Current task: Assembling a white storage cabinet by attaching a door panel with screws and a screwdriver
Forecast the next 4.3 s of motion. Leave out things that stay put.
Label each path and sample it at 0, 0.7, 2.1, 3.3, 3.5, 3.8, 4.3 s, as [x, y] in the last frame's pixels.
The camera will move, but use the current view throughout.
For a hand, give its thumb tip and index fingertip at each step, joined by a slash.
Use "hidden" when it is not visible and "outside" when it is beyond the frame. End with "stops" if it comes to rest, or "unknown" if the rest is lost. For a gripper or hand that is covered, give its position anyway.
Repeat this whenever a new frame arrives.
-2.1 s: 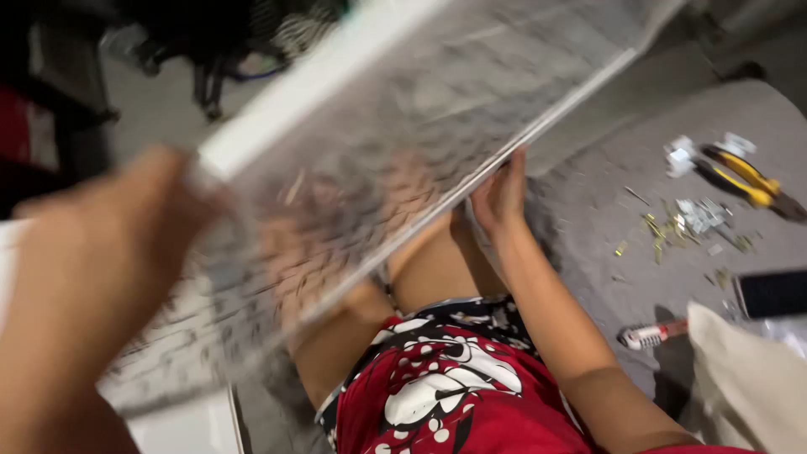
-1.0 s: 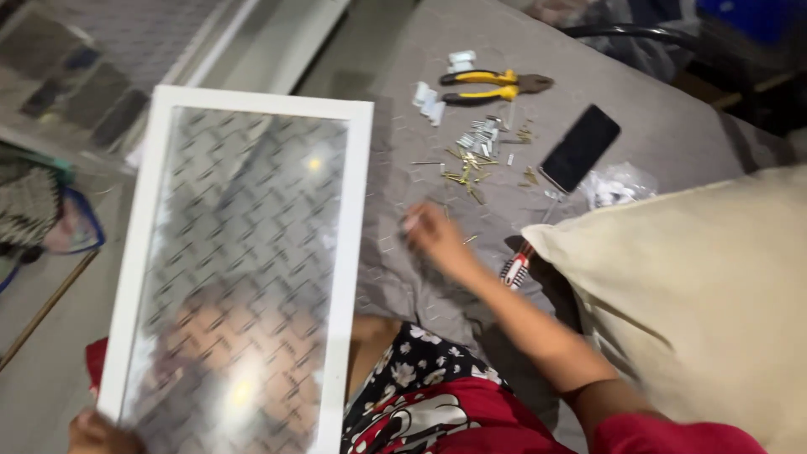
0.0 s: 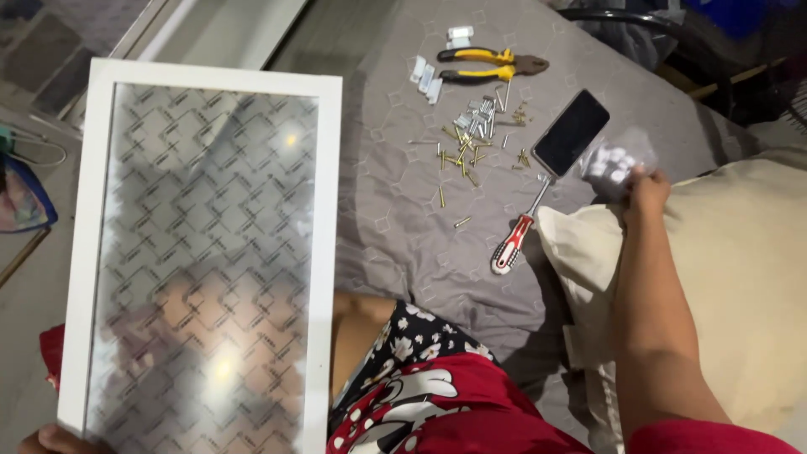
white-framed translucent door panel: [204, 309] [176, 407] [191, 411] [201, 396] [205, 374] [219, 348] [206, 349]
clear plastic bag of white knobs: [615, 164] [382, 365] [370, 419] [400, 416] [401, 416] [401, 402] [373, 365]
left hand: [31, 415]/[35, 420] [321, 388]/[284, 332] [338, 414]/[310, 383] [342, 430]/[357, 410] [354, 407]/[351, 399] [348, 405]/[342, 382] [357, 389]/[354, 370]
right hand: [636, 164]/[638, 171] [404, 324]/[401, 304] [391, 390]/[389, 392] [390, 379]/[393, 379] [374, 398]/[379, 395] [432, 417]/[411, 382] [380, 374]/[357, 348]

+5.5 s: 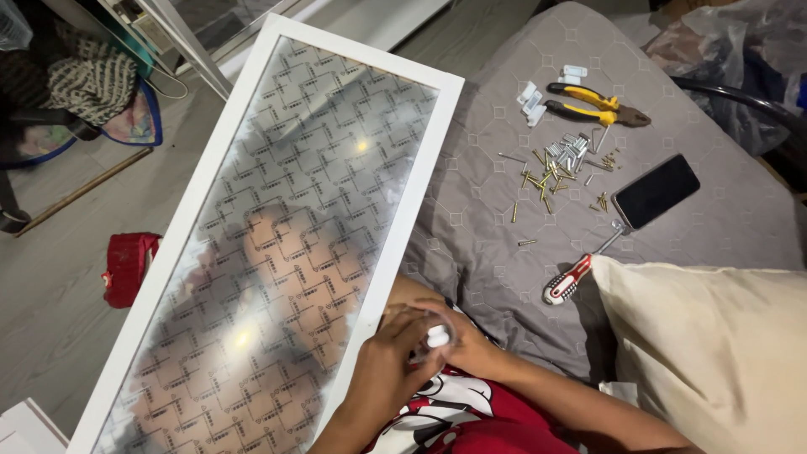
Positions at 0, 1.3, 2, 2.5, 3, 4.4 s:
white-framed translucent door panel: [280, 271] [280, 271] [280, 271] [280, 271] [282, 273] [231, 321]
clear plastic bag of white knobs: [432, 338] hidden [666, 247] stops
small white door knob: hidden [344, 323] [321, 325] [328, 323] hidden hidden
left hand: [441, 348]/[437, 322] [351, 329]/[349, 302] [327, 330]/[316, 319] [334, 332]/[328, 311] [355, 347]/[341, 338] [296, 385]/[285, 320]
right hand: [422, 354]/[412, 303] [676, 199]/[689, 204] [594, 212]/[593, 203] [592, 210]/[594, 206] [484, 273]/[477, 264] [348, 307]/[344, 298]

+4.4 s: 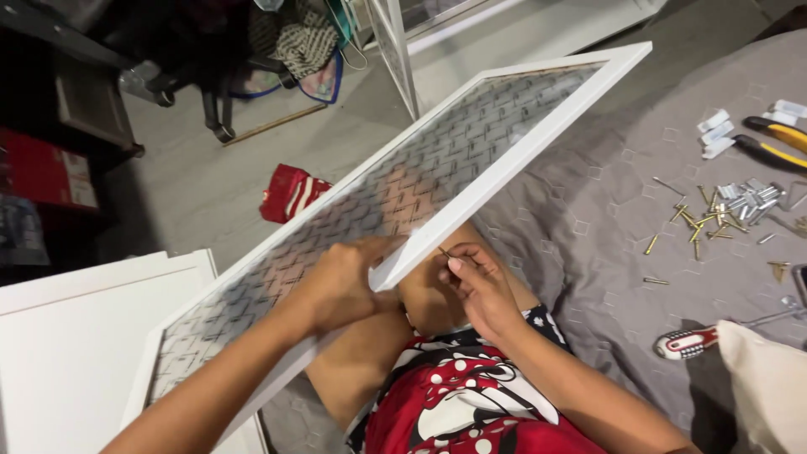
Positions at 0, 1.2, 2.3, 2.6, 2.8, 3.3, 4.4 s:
white-framed translucent door panel: [359, 233] [408, 233] [409, 236] [396, 226] [399, 233] [390, 238] [413, 226]
left hand: [398, 294]/[406, 240] [441, 331]/[439, 301] [468, 299]/[472, 290] [470, 296]/[472, 292] [473, 312]/[472, 294] [471, 306]/[482, 290] [469, 310]/[475, 288]
right hand: [454, 263]/[452, 254] [490, 281]/[479, 292] [479, 290]/[476, 299] [481, 296]/[479, 298] [479, 296]/[482, 299] [489, 299]/[490, 292] [471, 286]/[462, 293]

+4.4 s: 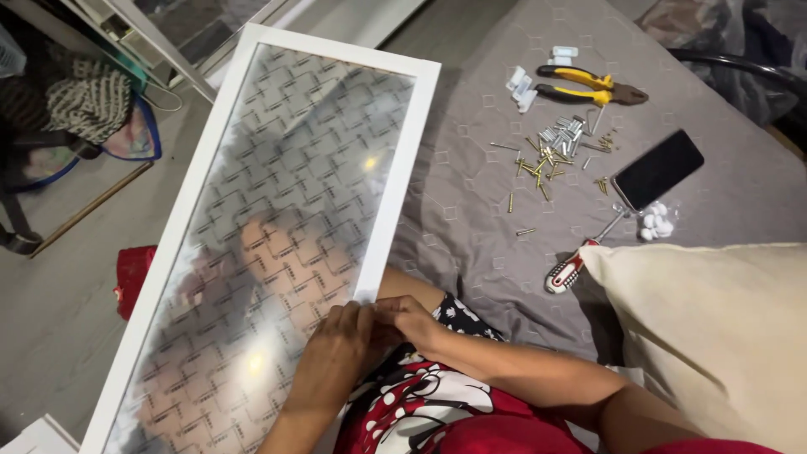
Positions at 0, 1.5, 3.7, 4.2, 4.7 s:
white-framed translucent door panel: [284, 277] [273, 292] hidden hidden hidden
red and white screwdriver: [579, 259] [579, 259] [579, 259] [573, 263] [528, 262]
right hand: [368, 310]/[363, 319] [374, 309]/[370, 315] [561, 249]/[569, 238] [570, 259]/[582, 258] [527, 284]/[531, 261]

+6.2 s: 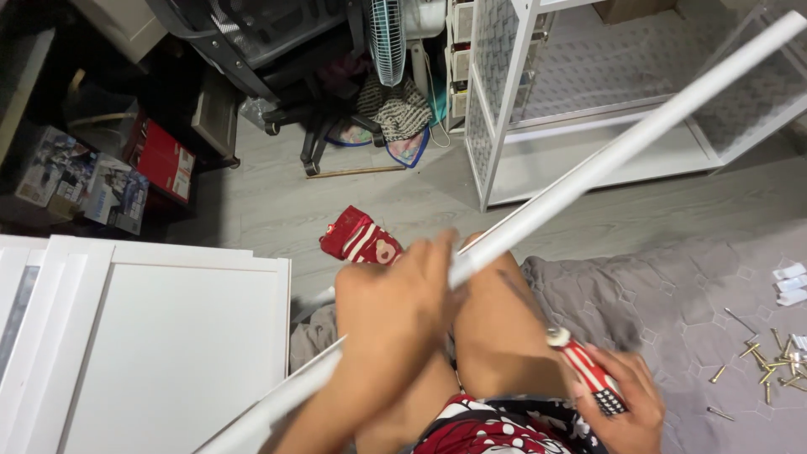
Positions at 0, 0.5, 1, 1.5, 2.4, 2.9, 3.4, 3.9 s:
white-framed translucent door panel: [460, 269] [495, 311] [480, 328] [496, 307] [516, 276] [500, 272] [502, 272] [494, 275]
small white door knob: hidden [528, 348] [474, 388] [482, 401] [542, 356] [515, 368] [504, 348] hidden
red and white screwdriver: [580, 366] [619, 407] stops
left hand: [453, 282]/[446, 232] [502, 371]/[509, 327] outside/[463, 394] [503, 417]/[491, 399] [553, 401]/[543, 352] [535, 387]/[509, 357] [518, 352]/[501, 343] [497, 328]/[499, 334]
right hand: [579, 380]/[593, 350] [619, 438]/[639, 415] [493, 420]/[481, 417] [523, 418]/[498, 401] [523, 385]/[507, 359] [544, 377]/[530, 372] outside/[786, 435] outside

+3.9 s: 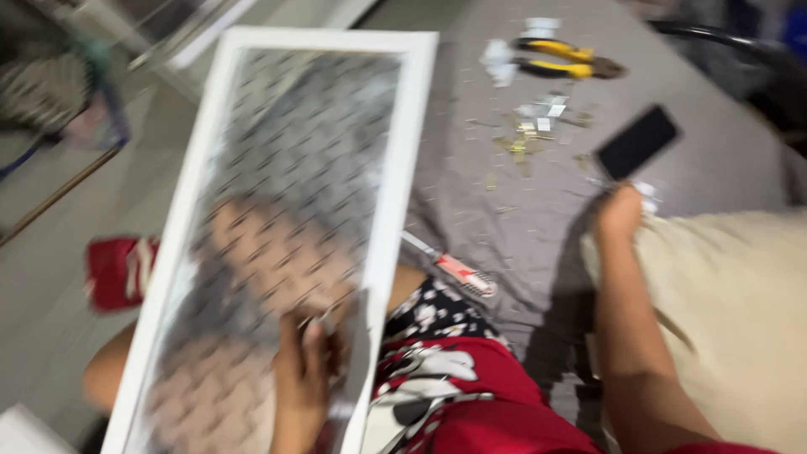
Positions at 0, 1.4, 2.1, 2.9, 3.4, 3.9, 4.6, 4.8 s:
white-framed translucent door panel: [271, 271] [269, 299] [269, 299] [282, 291] [275, 283] [266, 296] stops
small white door knob: hidden [367, 338] [355, 344] [335, 335] [333, 329] [303, 327] [300, 321] [304, 311]
left hand: [313, 327]/[322, 324] [386, 353]/[365, 329] [365, 349]/[357, 329] [350, 342]/[346, 322] [345, 339]/[343, 317] [319, 340]/[315, 312] [303, 335]/[316, 305] [310, 322]/[321, 296]
right hand: [619, 196]/[613, 190] [390, 327]/[389, 313] [387, 338]/[381, 331] [392, 323]/[383, 322] [364, 323]/[366, 329] [326, 334]/[336, 347] [319, 318]/[326, 337] [323, 311]/[328, 329]

